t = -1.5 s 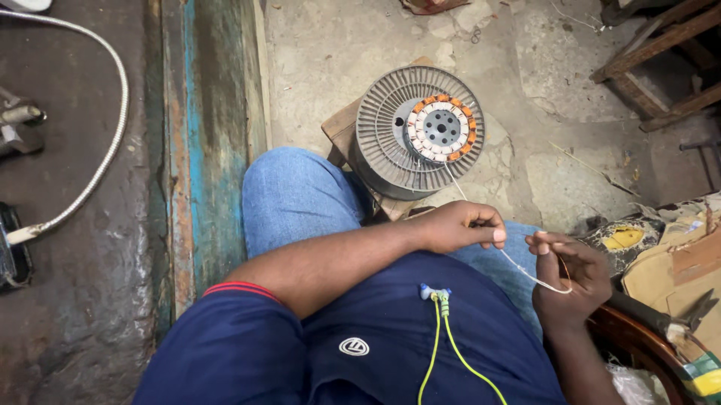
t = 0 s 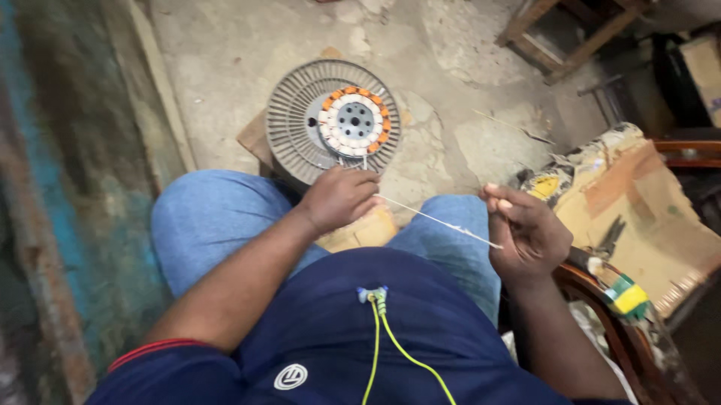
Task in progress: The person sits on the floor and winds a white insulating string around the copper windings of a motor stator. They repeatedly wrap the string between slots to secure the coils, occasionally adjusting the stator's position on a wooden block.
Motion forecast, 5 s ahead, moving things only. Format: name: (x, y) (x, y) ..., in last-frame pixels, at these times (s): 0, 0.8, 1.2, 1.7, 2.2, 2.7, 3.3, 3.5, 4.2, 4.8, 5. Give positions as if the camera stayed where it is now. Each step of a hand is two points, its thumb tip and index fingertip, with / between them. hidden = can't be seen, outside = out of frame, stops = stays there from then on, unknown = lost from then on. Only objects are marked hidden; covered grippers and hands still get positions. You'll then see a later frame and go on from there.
white insulating string: (437, 220) (394, 188) (390, 190) (394, 193) (395, 186) (395, 175) (390, 166) (390, 165) (382, 143) (369, 131) (368, 137)
left hand: (378, 203)/(375, 191) (374, 202)/(370, 197) (375, 200)/(369, 197) (376, 198)/(368, 196) (376, 197)/(370, 195) (376, 196)/(371, 194) (377, 194)/(373, 192) (378, 194)/(375, 190) (359, 139)/(360, 135) (340, 124)/(341, 125) (341, 124)/(342, 125)
right hand: (493, 202)/(505, 206) (409, 138)/(414, 140) (408, 143)/(414, 146) (408, 142)/(414, 144) (405, 134)/(407, 129) (393, 129)/(398, 123) (381, 135)/(382, 131) (383, 133)/(381, 129) (376, 128)/(373, 126) (384, 134)/(379, 129) (379, 143)/(375, 131)

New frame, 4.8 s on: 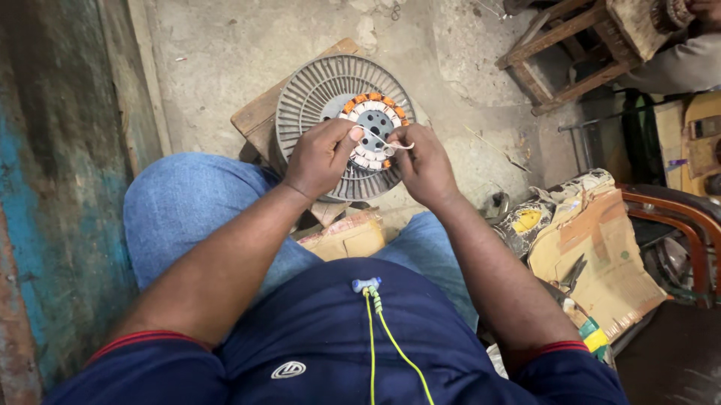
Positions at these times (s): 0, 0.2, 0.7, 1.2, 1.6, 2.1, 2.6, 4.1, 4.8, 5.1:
white insulating string: (385, 143) (383, 149) (371, 156) (370, 158) (377, 152) (383, 161) (378, 146) (379, 146) (386, 192) (396, 203)
right hand: (399, 149)/(395, 142) (392, 156)/(391, 144) (404, 186)/(402, 172) (397, 188)/(386, 176) (398, 195)/(400, 191) (410, 232)/(412, 231) (422, 229)/(421, 226) (390, 173)/(396, 171) (388, 235)/(394, 234) (403, 245)/(413, 239)

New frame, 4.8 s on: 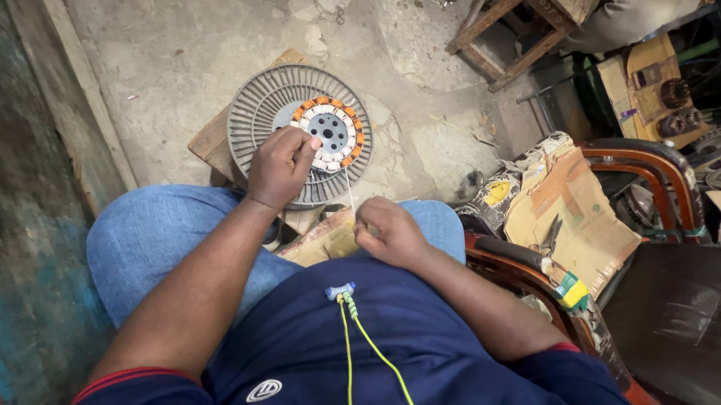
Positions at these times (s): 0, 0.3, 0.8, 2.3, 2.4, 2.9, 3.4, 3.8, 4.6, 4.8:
white insulating string: (349, 189) (361, 198) (329, 170) (332, 177) (334, 174) (333, 152) (336, 146) (344, 167) stops
left hand: (317, 139)/(309, 144) (318, 140)/(310, 144) (319, 140)/(315, 146) (312, 154)/(321, 154) (312, 155)/(320, 155) (322, 168)/(318, 161) (337, 183)/(344, 170) (337, 180)/(342, 169) (339, 187)/(343, 167) (338, 181)/(344, 166)
right hand: (360, 230)/(366, 228) (377, 237)/(385, 230) (330, 194)/(338, 175) (345, 183)/(349, 178) (349, 177)/(355, 172) (339, 148)/(346, 148) (338, 142)/(344, 141) (351, 182)/(358, 174) (348, 187)/(361, 171) (344, 180)/(351, 174)

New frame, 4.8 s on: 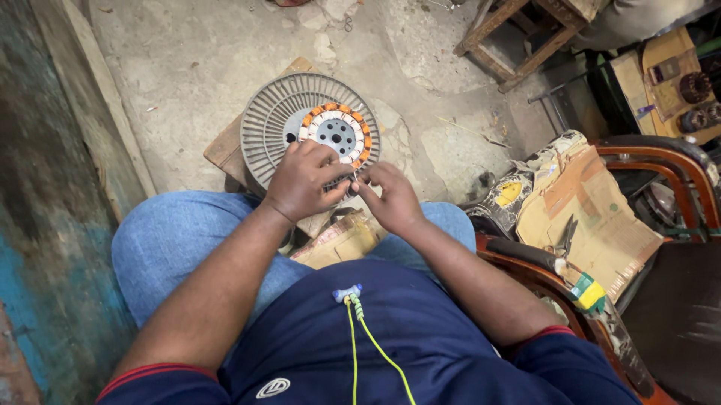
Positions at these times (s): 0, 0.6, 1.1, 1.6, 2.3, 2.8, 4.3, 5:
white insulating string: (355, 175) (356, 190) (348, 188) (363, 202) (386, 178) (410, 182) (359, 185) (366, 188)
left hand: (348, 184)/(353, 169) (353, 180)/(320, 103) (347, 183)/(321, 99) (345, 180)/(347, 172) (350, 181)/(350, 177) stops
right hand: (353, 183)/(360, 177) (355, 199)/(343, 197) (350, 200)/(344, 204) (379, 229)/(375, 215) (421, 180)/(420, 175) (472, 185)/(470, 181) (373, 192)/(369, 188) (387, 203)/(384, 203)

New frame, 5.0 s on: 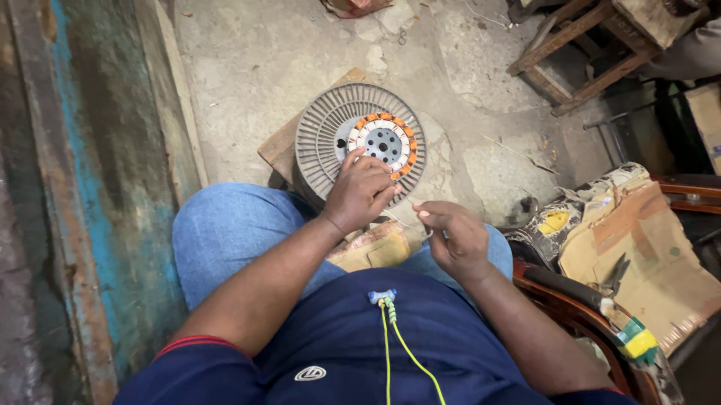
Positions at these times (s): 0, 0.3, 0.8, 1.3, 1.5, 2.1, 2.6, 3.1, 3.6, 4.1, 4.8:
white insulating string: (408, 199) (408, 198) (420, 223) (416, 209) (411, 216) (394, 210) (392, 202) (392, 202) (423, 204) (425, 201) (443, 180)
left hand: (400, 189)/(391, 188) (401, 192)/(393, 190) (398, 197)/(382, 199) (386, 196)/(373, 201) (387, 196)/(372, 201) (386, 197)/(373, 202) (386, 196)/(373, 200) (388, 197)/(373, 201) (385, 196)/(373, 200) (386, 192)/(377, 195) (392, 188)/(388, 171)
right hand: (427, 216)/(425, 216) (410, 208)/(410, 200) (427, 186)/(431, 186) (421, 174)/(427, 174) (422, 177)/(427, 180) (422, 181)/(425, 184) (424, 186)/(423, 180) (422, 184)/(419, 180) (415, 164)/(418, 161) (406, 169)/(407, 164) (405, 163)/(406, 156)

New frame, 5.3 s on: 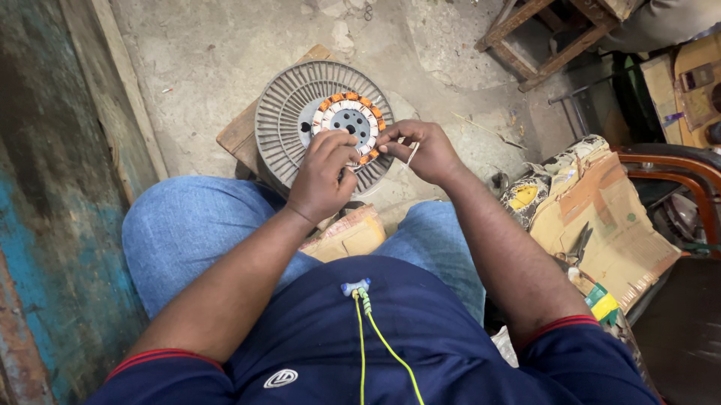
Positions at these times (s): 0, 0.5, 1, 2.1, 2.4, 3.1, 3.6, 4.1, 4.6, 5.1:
white insulating string: (410, 158) (393, 171) (393, 171) (408, 156) (400, 167) (392, 174) (377, 177) (383, 171) (365, 170) (357, 169)
left hand: (347, 169)/(355, 158) (337, 177)/(359, 160) (361, 184)/(372, 160) (362, 160)/(366, 146) (369, 178)/(372, 145) (382, 191)/(372, 144) (367, 157)/(363, 154) (361, 156)/(359, 157) stops
right hand: (375, 146)/(372, 138) (372, 145)/(369, 138) (374, 144)/(370, 137) (373, 144)/(371, 138) (373, 145)/(371, 138) (373, 143)/(369, 136) (368, 149)/(367, 143) (409, 151)/(401, 95) (367, 200)/(373, 190) (362, 181)/(367, 177)

